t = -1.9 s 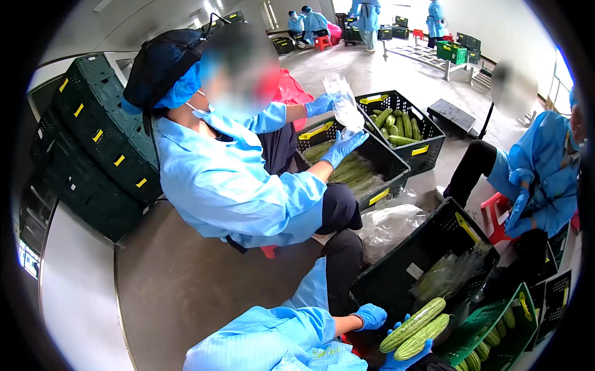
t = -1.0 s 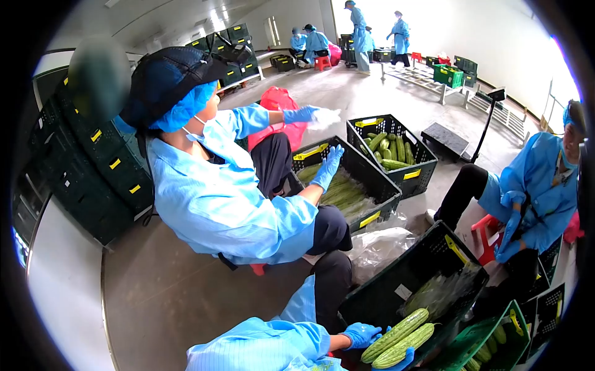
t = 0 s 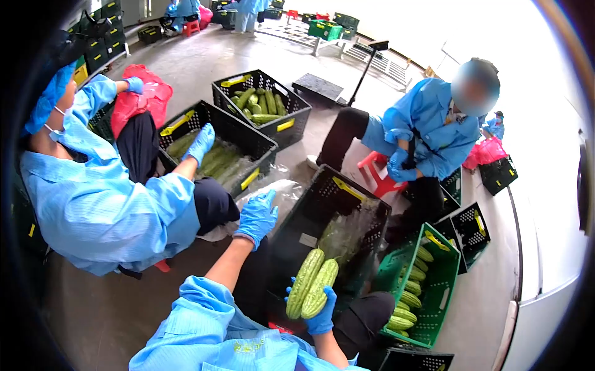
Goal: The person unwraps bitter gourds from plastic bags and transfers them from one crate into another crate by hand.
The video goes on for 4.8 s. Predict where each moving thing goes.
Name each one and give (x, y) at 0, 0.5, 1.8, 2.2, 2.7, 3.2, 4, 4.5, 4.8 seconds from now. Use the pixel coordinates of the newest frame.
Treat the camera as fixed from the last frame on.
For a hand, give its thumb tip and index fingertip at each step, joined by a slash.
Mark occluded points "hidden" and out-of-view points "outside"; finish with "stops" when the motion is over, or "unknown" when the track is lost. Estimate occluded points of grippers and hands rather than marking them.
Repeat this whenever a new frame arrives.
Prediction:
left hand: (276, 207)/(272, 190) (282, 218)/(278, 216) (282, 219)/(278, 221) (281, 219)/(277, 222) (279, 219)/(275, 222) (282, 211)/(282, 205) (285, 219)/(281, 203) (268, 210)/(259, 181) (270, 214)/(252, 182)

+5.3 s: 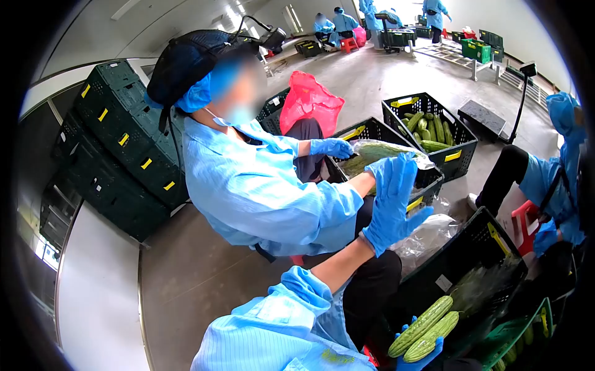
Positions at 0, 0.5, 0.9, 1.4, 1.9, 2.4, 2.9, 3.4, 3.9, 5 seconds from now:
left hand: (429, 210)/(410, 163) (431, 253)/(435, 234) (423, 244)/(422, 240) (422, 246)/(423, 241) (425, 246)/(424, 241) stops

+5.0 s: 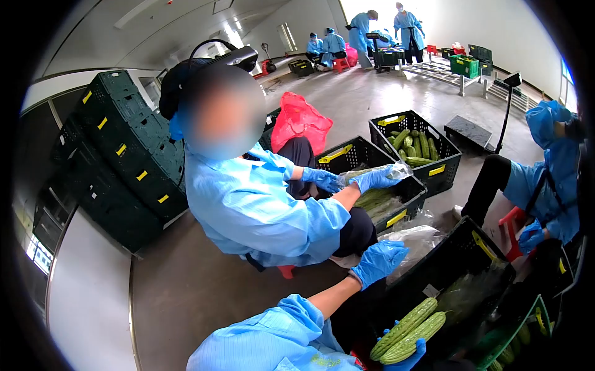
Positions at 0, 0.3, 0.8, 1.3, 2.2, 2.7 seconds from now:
pair of light green bitter gourds: (408, 332) (408, 332) (408, 332) (408, 332) (411, 333) (441, 354)
left hand: (406, 254)/(404, 250) (403, 253)/(402, 249) (402, 252)/(402, 250) (402, 252)/(401, 249) (401, 256)/(403, 255) (403, 344)/(405, 339)
right hand: (420, 341)/(403, 324) (419, 339)/(402, 323) (421, 340)/(405, 323) (420, 340)/(402, 323) (423, 343)/(406, 324) outside/(462, 348)

